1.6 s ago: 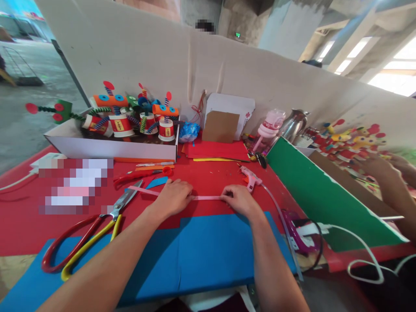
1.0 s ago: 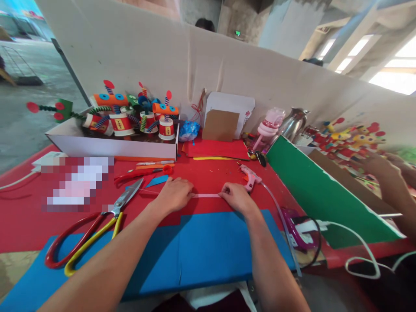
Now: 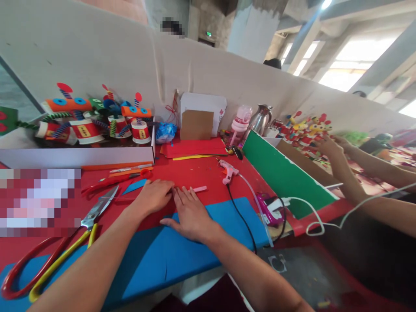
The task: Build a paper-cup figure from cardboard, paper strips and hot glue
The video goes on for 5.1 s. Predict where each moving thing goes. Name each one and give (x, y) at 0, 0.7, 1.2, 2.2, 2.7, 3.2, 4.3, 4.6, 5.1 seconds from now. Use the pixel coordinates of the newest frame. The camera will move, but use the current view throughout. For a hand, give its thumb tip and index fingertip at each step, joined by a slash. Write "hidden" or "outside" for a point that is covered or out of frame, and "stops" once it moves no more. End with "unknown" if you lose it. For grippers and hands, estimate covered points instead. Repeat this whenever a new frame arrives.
long pink paper strip: (173, 192) (174, 195) (174, 195) (160, 175) (170, 173) (176, 172) (175, 169) (174, 167) (174, 172)
left hand: (169, 191)/(171, 193) (173, 192)/(169, 195) (176, 192)/(169, 196) (161, 172)/(162, 177) (169, 173)/(167, 179) (179, 176)/(171, 185) (178, 171)/(174, 180) (178, 169)/(175, 179) (180, 171)/(180, 180)
right hand: (159, 218)/(172, 190) (164, 220)/(178, 193) (169, 221)/(181, 193) (157, 174)/(170, 196) (169, 169)/(167, 178) (182, 159)/(178, 167) (181, 161)/(177, 166) (176, 166)/(173, 170) (174, 167)/(170, 170)

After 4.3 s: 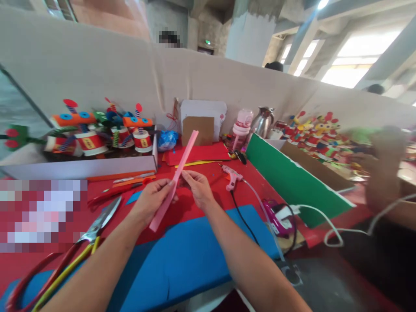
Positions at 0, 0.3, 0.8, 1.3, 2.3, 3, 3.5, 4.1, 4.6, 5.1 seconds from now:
left hand: (178, 181)/(175, 189) (178, 178)/(176, 188) (180, 180)/(181, 189) (182, 181)/(179, 189) (183, 185)/(180, 193) (183, 186)/(181, 191) (183, 185)/(180, 193) (184, 185)/(178, 196) stops
right hand: (181, 170)/(177, 175) (176, 175)/(173, 179) (175, 176)/(171, 179) (175, 176)/(174, 177) (174, 177)/(172, 180) (178, 178)/(172, 181) stops

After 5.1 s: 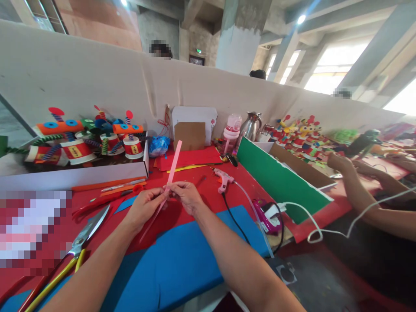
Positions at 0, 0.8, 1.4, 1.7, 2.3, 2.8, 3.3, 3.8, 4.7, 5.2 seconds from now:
long pink paper strip: (167, 189) (166, 189) (166, 188) (168, 187) (168, 189) (167, 188) (168, 189) (167, 191) (168, 201) (167, 204)

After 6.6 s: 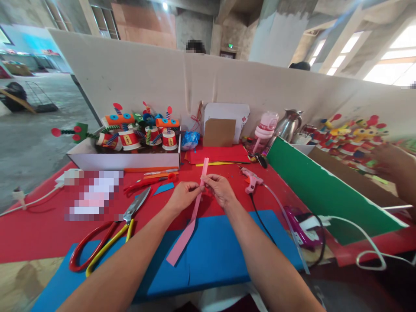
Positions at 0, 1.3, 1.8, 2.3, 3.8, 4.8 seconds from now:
long pink paper strip: (197, 204) (196, 206) (195, 209) (172, 176) (188, 203) (188, 205)
left hand: (207, 186)/(202, 195) (208, 186)/(207, 194) (207, 185)/(203, 194) (200, 178)/(199, 176) (176, 209)/(185, 204) (176, 207)/(182, 212)
right hand: (200, 177)/(203, 182) (204, 173)/(200, 175) (202, 176)/(199, 178) (204, 173)/(207, 174) (194, 203)/(194, 205) (186, 206)/(188, 207)

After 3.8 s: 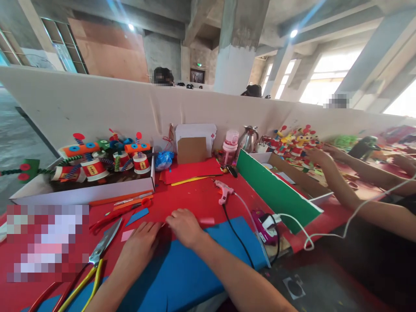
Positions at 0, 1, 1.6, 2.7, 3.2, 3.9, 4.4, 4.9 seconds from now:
left hand: (151, 234)/(162, 227) (151, 233)/(159, 235) (150, 232)/(154, 236) (155, 234)/(158, 237) (155, 231)/(158, 235) (155, 226)/(155, 229) stops
right hand: (170, 224)/(170, 225) (162, 229)/(164, 229) (166, 229)/(167, 231) (169, 227)/(169, 231) (169, 227)/(170, 229) (171, 222)/(174, 223) (171, 219)/(172, 219) (160, 247)/(159, 230)

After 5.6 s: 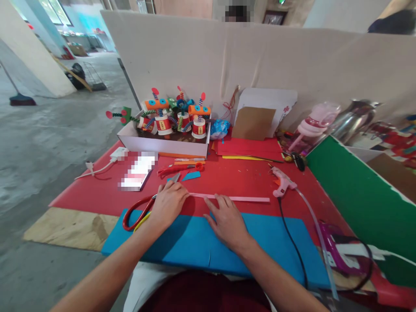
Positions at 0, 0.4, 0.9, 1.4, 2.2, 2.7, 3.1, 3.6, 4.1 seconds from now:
left hand: (186, 193)/(188, 196) (185, 190)/(185, 194) (185, 190)/(183, 193) (182, 189)/(182, 194) (181, 204)/(195, 197) (183, 212)/(199, 200) (185, 210)/(199, 200) (172, 205)/(182, 198) (203, 211)/(214, 196)
right hand: (205, 214)/(205, 197) (197, 211)/(200, 195) (190, 216)/(193, 194) (189, 216)/(193, 194) (189, 215)/(192, 195) (198, 224)/(205, 198) (198, 224)/(206, 198) (200, 221)/(205, 197) (207, 223)/(207, 197)

